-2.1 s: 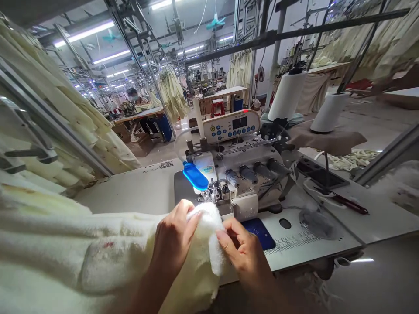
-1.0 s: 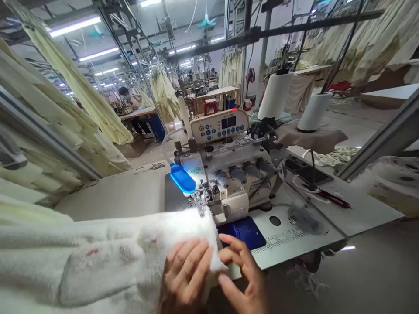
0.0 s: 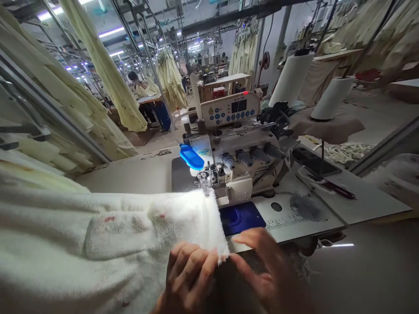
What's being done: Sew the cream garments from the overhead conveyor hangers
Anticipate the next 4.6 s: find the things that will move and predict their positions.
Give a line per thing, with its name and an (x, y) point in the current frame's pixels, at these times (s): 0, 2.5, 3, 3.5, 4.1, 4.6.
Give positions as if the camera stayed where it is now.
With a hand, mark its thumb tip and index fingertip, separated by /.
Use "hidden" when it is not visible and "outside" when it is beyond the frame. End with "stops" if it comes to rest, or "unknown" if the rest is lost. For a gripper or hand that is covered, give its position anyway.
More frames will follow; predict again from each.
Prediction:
cream fleece garment on hanger: (108, 240) (125, 218) (64, 20) stops
left hand: (211, 270)/(220, 259) (190, 173)/(194, 163) unknown

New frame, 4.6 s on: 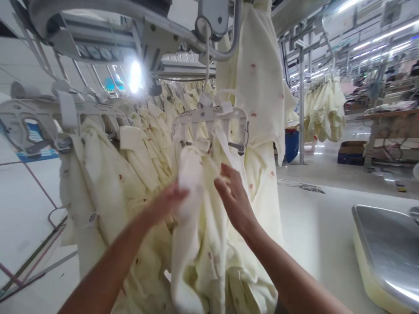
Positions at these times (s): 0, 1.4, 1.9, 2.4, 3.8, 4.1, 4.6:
cream fleece garment on hanger: (209, 231) (182, 260) (137, 228) (241, 278) (284, 229) (286, 231) (290, 232)
right hand: (213, 180)/(215, 172) outside/(238, 300) (220, 211)/(209, 213) outside outside outside outside

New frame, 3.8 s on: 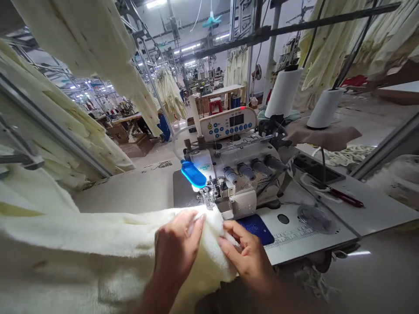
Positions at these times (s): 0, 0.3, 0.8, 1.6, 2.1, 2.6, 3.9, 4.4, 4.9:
cream fleece garment on hanger: (98, 257) (110, 251) (116, 247) (115, 255) (111, 262) (108, 260) hidden (30, 311) (30, 311)
left hand: (199, 216)/(197, 222) (198, 209)/(193, 219) (198, 203)/(195, 211) (222, 278)/(229, 268) (221, 286)/(228, 278) (213, 267)/(224, 248) unknown
right hand: (217, 235)/(219, 234) (222, 228)/(221, 218) (223, 222)/(215, 206) (228, 281)/(236, 296) (241, 293)/(226, 284) (245, 265)/(236, 268) (257, 236)/(253, 226) unknown

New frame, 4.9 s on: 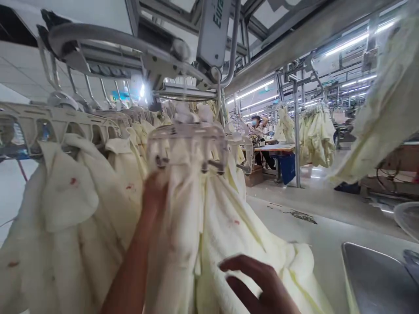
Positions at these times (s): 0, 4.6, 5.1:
cream fleece garment on hanger: (175, 231) (248, 295) (238, 259)
left hand: (163, 185)/(160, 182) outside outside

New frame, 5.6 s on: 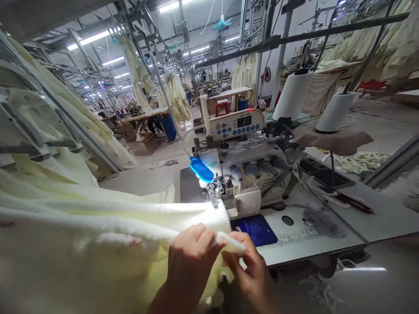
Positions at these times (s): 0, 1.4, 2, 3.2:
cream fleece garment on hanger: (98, 253) (130, 238) (130, 248) (138, 241)
left hand: (219, 238)/(212, 247) (217, 251)/(229, 240) (231, 281)/(238, 274) (207, 242)/(221, 225)

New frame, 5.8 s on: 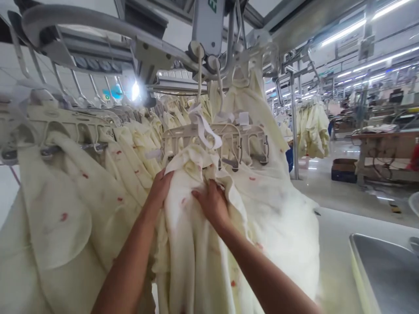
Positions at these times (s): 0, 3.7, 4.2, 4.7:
cream fleece garment on hanger: (193, 235) (206, 265) (133, 270) (226, 256)
left hand: (174, 171)/(177, 168) outside unknown
right hand: (197, 193)/(204, 183) outside (194, 260)/(197, 258) (278, 237)/(264, 241)

